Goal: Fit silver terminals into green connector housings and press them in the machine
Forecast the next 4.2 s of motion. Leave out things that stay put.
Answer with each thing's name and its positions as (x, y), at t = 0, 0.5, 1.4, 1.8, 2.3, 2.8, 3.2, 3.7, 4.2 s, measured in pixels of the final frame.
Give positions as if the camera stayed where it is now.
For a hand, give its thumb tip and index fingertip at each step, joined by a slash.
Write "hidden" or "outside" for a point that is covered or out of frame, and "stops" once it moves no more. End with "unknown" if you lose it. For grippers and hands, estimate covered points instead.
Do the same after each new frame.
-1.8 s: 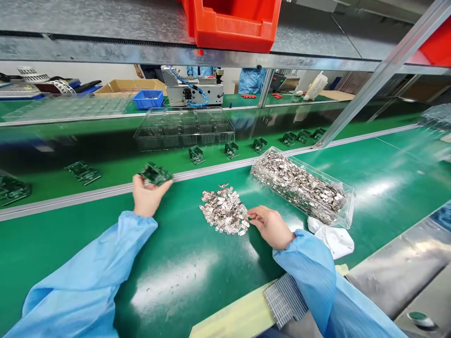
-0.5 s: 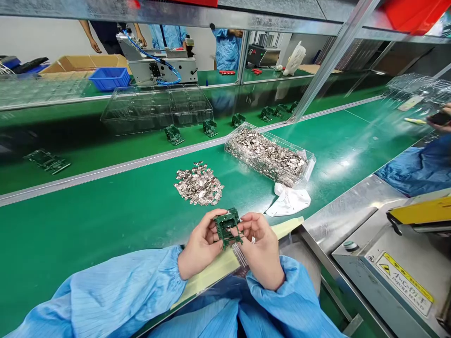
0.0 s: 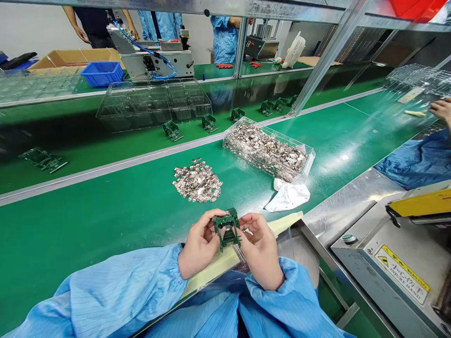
green connector housing: (227, 228) (238, 243) (253, 242) (264, 226) (264, 226) (265, 231) (270, 235) (337, 291) hidden
left hand: (227, 228)/(226, 215) (240, 245)/(239, 229) (259, 246)/(254, 229) (271, 233)/(260, 216) (265, 230)/(259, 215) (261, 236)/(261, 219) (261, 239)/(263, 224) (328, 293)/(337, 259) outside
right hand: (235, 228)/(241, 221) (243, 245)/(254, 246) (278, 256)/(272, 256) (257, 252)/(252, 264) (252, 259)/(252, 273) (276, 242)/(271, 244) (269, 234)/(271, 240) (343, 326)/(369, 285) unknown

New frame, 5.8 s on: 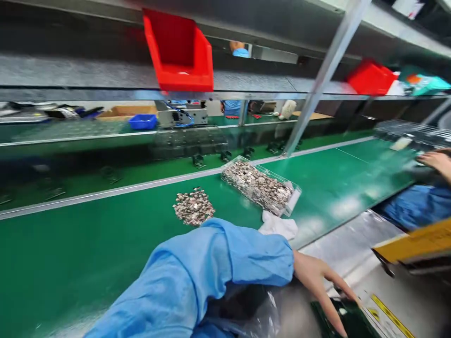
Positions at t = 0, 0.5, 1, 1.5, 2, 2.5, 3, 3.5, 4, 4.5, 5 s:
green connector housing: (345, 317) (308, 254) (171, 164) (180, 162) stops
green connector housing: (109, 175) (109, 175) (109, 175) (109, 175) (107, 169) (191, 211) (210, 242) (207, 244) (223, 252) (250, 248) (249, 250)
left hand: (339, 320)/(354, 300) (272, 213)/(267, 189) (173, 164)/(164, 156) (113, 184)/(91, 176) (122, 178)/(107, 168) (198, 227)/(192, 206) (210, 254)/(210, 234) (209, 248)/(209, 236) (224, 257)/(221, 242) (254, 254)/(247, 238) (249, 255)/(247, 240)

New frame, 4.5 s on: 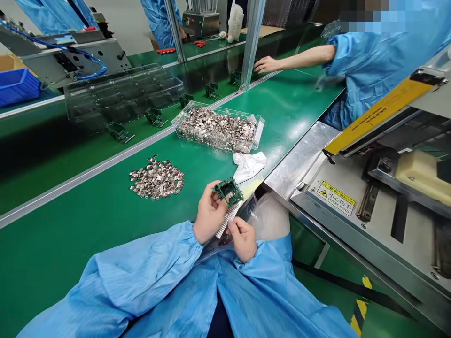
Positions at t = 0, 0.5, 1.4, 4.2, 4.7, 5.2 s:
green connector housing: hidden hidden outside (105, 141) (121, 135) (121, 135)
green connector housing: (228, 192) (228, 194) (235, 206) hidden hidden hidden
left hand: (234, 196)/(224, 185) (229, 198)/(224, 186) (234, 209)/(235, 194) (106, 142)/(81, 136) outside (16, 199)/outside
right hand: (229, 220)/(227, 234) (245, 214)/(241, 216) (246, 219)/(254, 193) (217, 171)/(216, 167) (161, 155)/(157, 155) (167, 156)/(166, 157)

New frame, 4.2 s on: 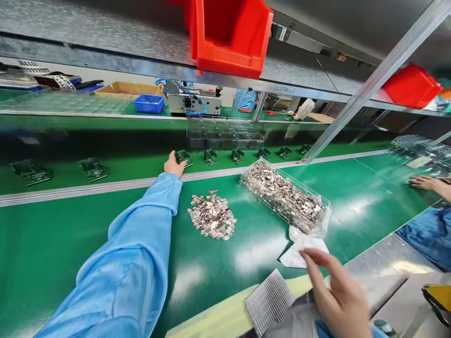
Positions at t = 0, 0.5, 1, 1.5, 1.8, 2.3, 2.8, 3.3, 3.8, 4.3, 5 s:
green connector housing: (183, 158) (197, 156) stops
green connector housing: (92, 169) (92, 169) (95, 167) (147, 179) (179, 202) (277, 297) (266, 281) (269, 293) (269, 299) (266, 303) (273, 324)
small silver terminal: hidden hidden hidden hidden (256, 226) (270, 260) (290, 308) (282, 314) hidden hidden hidden
left hand: (188, 162)/(176, 151) (99, 172)/(60, 159) (114, 175)/(83, 155) (164, 188)/(151, 175) (190, 211)/(180, 196) (288, 337)/(273, 276) (272, 304)/(259, 266) (270, 315)/(264, 273) (268, 314)/(268, 280) (262, 307)/(261, 281) (263, 320)/(265, 298)
right hand: (289, 252)/(285, 243) (219, 191)/(215, 188) (223, 194)/(222, 193) (227, 197)/(226, 196) (256, 222)/(253, 221) (298, 315)/(295, 318) (302, 316)/(301, 325) (292, 321)/(285, 307) (274, 305)/(278, 303) (274, 305)/(279, 300) (276, 324)/(291, 333)

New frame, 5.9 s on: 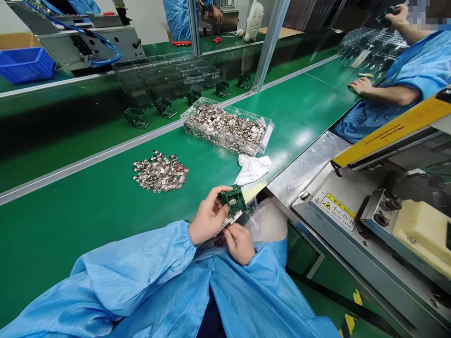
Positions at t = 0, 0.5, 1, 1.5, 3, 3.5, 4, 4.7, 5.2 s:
green connector housing: hidden outside outside outside (308, 217) (193, 162) (117, 126) (130, 123) (130, 123)
green connector housing: (233, 201) (216, 202) (217, 207) (307, 263) hidden hidden hidden hidden hidden
left hand: (231, 204)/(230, 190) (230, 210)/(230, 194) (227, 213)/(232, 199) (254, 231)/(261, 213) (310, 230)/(322, 214) unknown
right hand: (222, 229)/(224, 239) (242, 216)/(237, 216) (234, 210)/(235, 215) (260, 249)/(279, 212) unknown

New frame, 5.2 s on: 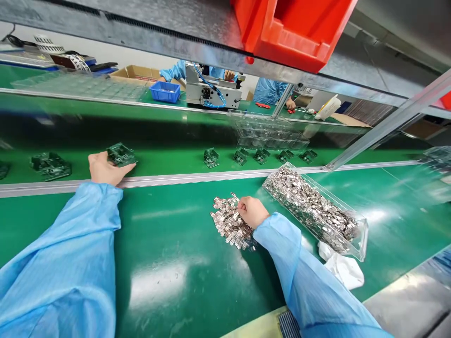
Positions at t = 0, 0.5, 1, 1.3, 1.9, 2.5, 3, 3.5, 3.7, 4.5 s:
green connector housing: (122, 155) (262, 259) (297, 310) (287, 308) outside (351, 330) (345, 325) outside outside outside
small silver terminal: (242, 206) (282, 280) hidden hidden hidden hidden hidden hidden hidden hidden
left hand: (137, 165)/(117, 156) (267, 280)/(249, 242) (292, 326)/(287, 286) (281, 310)/(275, 284) (301, 337)/(291, 310) outside/(325, 298) (343, 329)/(321, 294) outside/(331, 313) outside/(337, 322) outside
right hand: (241, 209)/(240, 212) (289, 281)/(284, 283) (296, 309)/(291, 312) (291, 309)/(289, 310) outside outside outside outside outside outside

